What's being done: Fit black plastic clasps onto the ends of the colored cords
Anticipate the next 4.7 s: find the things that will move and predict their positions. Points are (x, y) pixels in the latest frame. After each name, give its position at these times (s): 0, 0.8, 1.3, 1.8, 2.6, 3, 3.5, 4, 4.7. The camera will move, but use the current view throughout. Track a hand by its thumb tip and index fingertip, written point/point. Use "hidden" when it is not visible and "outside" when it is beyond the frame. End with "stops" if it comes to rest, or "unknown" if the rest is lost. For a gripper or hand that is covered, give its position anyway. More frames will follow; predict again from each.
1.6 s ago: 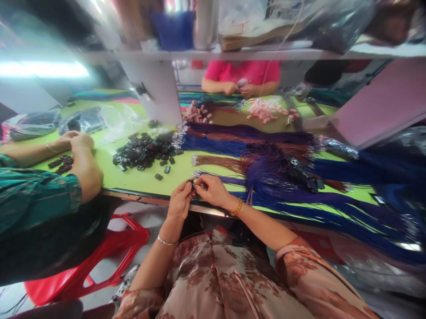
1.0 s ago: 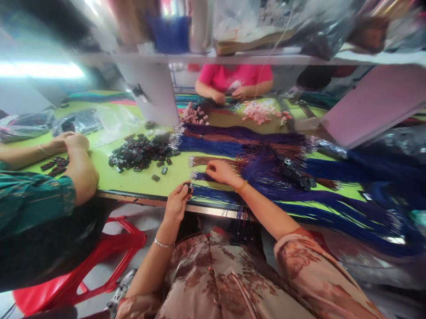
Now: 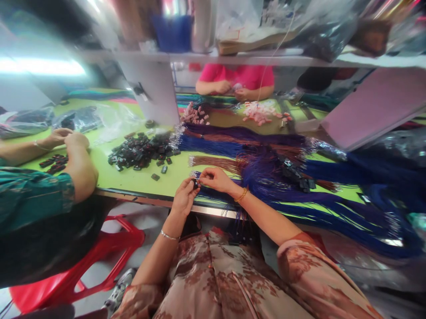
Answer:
right hand: (200, 181)/(201, 182) (199, 184)/(204, 189) (200, 187)/(202, 190) (213, 163)/(212, 163) (196, 162)/(196, 163) (204, 164)/(204, 165) (204, 179)/(206, 180) stops

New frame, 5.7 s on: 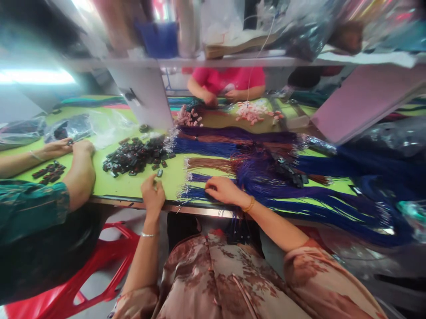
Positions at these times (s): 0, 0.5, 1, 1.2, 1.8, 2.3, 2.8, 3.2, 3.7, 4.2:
black plastic clasp: (154, 181) (151, 184) (170, 184) (179, 186) (185, 187) (190, 188) (188, 188) (190, 187) (195, 183) (195, 184)
left hand: (161, 181)/(159, 175) (155, 183)/(154, 180) (171, 181)/(171, 179) (180, 185)/(179, 180) (184, 185)/(183, 182) (190, 186)/(187, 186) (189, 186)/(186, 185) (190, 184)/(188, 182) (194, 180)/(193, 178) (194, 181)/(192, 179)
right hand: (207, 190)/(208, 191) (205, 185)/(205, 187) (190, 185)/(190, 186) (192, 186)/(193, 188) (193, 188)/(194, 190) (194, 191)/(195, 193) (199, 173)/(201, 175) (201, 168)/(201, 170) (199, 180)/(202, 185) (199, 183)/(202, 187)

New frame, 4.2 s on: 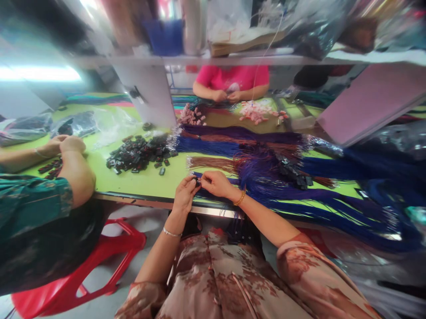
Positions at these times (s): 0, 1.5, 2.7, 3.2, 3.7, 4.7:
left hand: (197, 180)/(194, 178) (198, 181)/(196, 181) (196, 181)/(195, 180) (200, 183)/(196, 181) (199, 182)/(195, 181) (167, 173)/(166, 169)
right hand: (201, 182)/(204, 186) (198, 162)/(198, 164) (203, 183)/(204, 183) (201, 184)/(202, 184) (200, 185)/(201, 185) (212, 186)/(213, 186)

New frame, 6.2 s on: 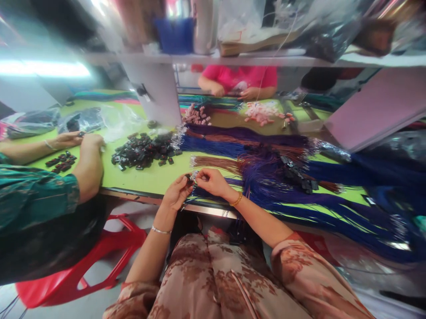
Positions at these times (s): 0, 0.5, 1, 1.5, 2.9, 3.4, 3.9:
black plastic clasp: (188, 180) (191, 180) (193, 183) (194, 184) (195, 183) (196, 183) (198, 181)
right hand: (197, 181)/(198, 182) (198, 182)/(200, 184) (197, 183)/(199, 186) (201, 179)/(201, 184) (201, 171)/(201, 173) (203, 171)/(203, 174) (204, 173)/(204, 175)

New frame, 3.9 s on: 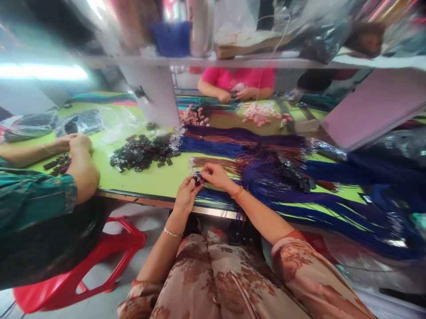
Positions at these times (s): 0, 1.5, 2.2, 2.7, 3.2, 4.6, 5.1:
black plastic clasp: (197, 182) (199, 181) (199, 183) (199, 183) (199, 182) (200, 182) (275, 158)
right hand: (203, 174)/(202, 176) (202, 181)/(202, 184) (206, 166)/(205, 167) (198, 162)/(197, 164) (204, 178)/(204, 180) (204, 187)/(202, 183) (275, 161)/(280, 160)

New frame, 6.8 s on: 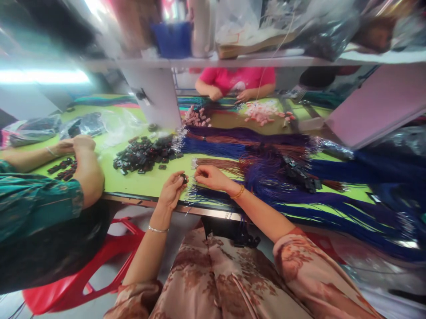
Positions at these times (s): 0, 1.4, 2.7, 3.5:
black plastic clasp: (184, 178) (192, 182) (195, 185) (197, 185)
left hand: (184, 178)/(183, 173) (192, 182)/(190, 179) (194, 182)/(192, 179) (197, 183)/(194, 181)
right hand: (197, 178)/(198, 180) (199, 185)/(199, 186) (199, 187)/(200, 188) (199, 187)/(201, 190)

